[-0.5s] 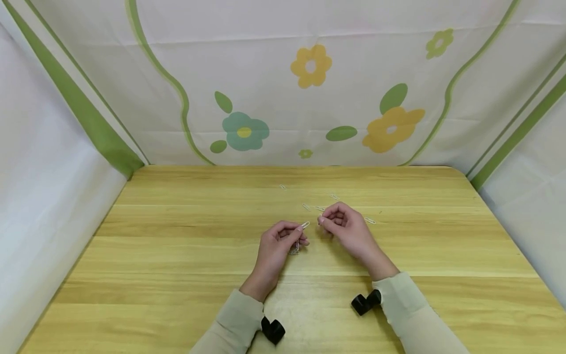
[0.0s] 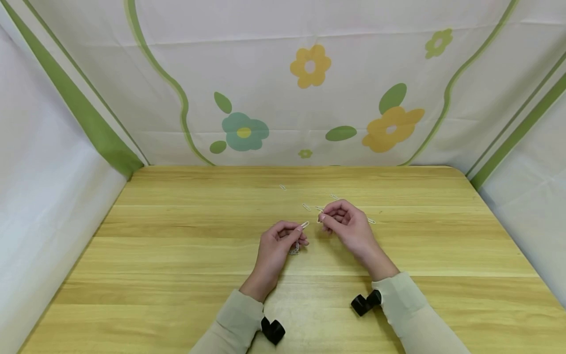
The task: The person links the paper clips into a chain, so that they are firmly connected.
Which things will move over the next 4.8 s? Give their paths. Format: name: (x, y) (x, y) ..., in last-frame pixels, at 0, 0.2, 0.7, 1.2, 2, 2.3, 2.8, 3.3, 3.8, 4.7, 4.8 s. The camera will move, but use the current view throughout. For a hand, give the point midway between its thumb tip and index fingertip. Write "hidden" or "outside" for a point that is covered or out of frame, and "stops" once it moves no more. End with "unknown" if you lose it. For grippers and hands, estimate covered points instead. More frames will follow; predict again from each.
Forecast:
white paper clip: (319, 218) (318, 219) (318, 219) (317, 220) (313, 223) stops
right hand: (322, 216) (321, 217) (320, 219) (319, 219) (315, 222) (316, 223) (315, 223) (313, 226) (309, 229) (314, 226) (315, 225)

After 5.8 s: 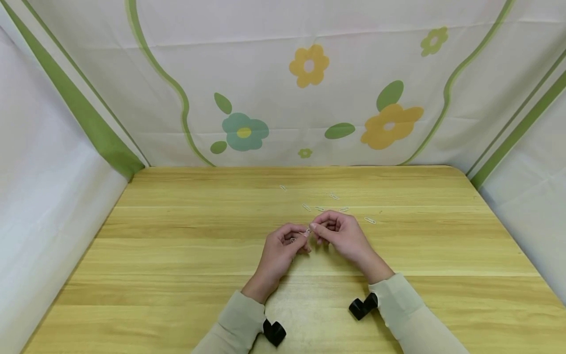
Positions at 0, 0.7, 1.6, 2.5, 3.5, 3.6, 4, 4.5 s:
white paper clip: (308, 231) (301, 218) (303, 219) (304, 221) (304, 222) stops
white paper clip: (371, 220) hidden (337, 215) (324, 217) (318, 223) stops
left hand: (310, 235) (299, 224) (301, 224) (303, 226) (303, 227) (303, 227) (307, 230) (306, 230)
right hand: (311, 228) (364, 212) (340, 218) (322, 219) stops

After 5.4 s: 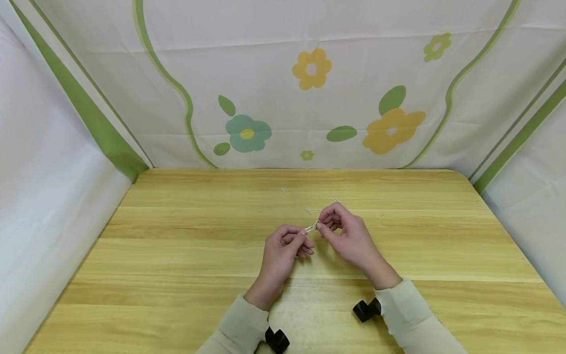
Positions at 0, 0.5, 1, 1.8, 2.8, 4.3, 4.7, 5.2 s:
white paper clip: (317, 225) (316, 227) (315, 231) (312, 236) (312, 234) (302, 223) stops
white paper clip: hidden hidden (345, 213) (345, 213) hidden (343, 217) (333, 205) (325, 203)
right hand: (318, 225) (318, 228) (316, 231) (312, 237) (315, 230) (346, 218) (335, 207) (325, 204)

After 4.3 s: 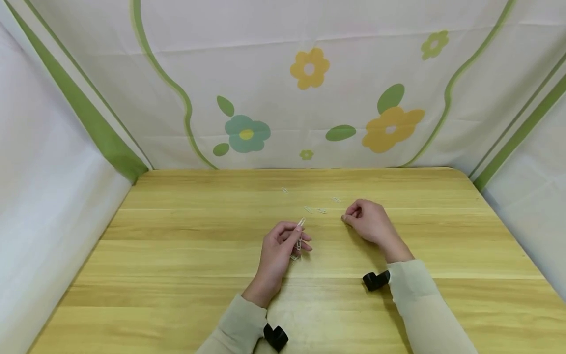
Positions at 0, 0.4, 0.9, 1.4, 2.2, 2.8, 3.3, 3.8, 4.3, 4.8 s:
white paper clip: (343, 216) (333, 205) (324, 202) (323, 213) (321, 207) (322, 218) (318, 216) (315, 217) (314, 219) (310, 224)
right hand: (346, 217) (335, 206) (325, 204) (324, 211) (321, 209) (322, 218) (315, 215) (316, 216) (315, 216) (309, 223)

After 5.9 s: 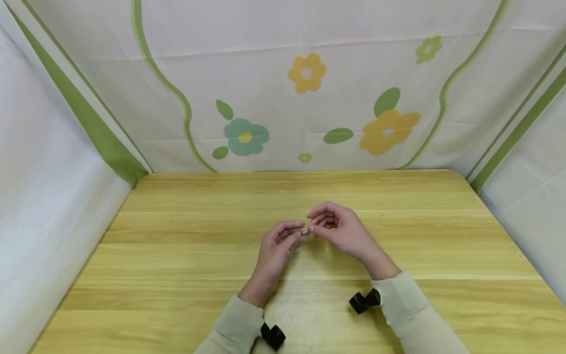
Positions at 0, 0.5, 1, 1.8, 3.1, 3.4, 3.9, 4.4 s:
right hand: (311, 223) (315, 215) (320, 214) (323, 223) (321, 215) (318, 213) (316, 214) (311, 218)

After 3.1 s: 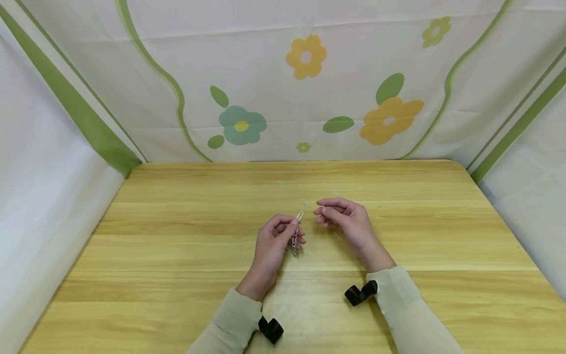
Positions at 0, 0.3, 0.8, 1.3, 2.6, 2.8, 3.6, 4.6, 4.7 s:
white paper clip: (321, 209) (318, 207) (314, 209) (309, 212) (305, 215) (304, 216) (305, 223) (291, 213) (291, 213)
right hand: (320, 208) (317, 206) (314, 207) (309, 212) (304, 216) stops

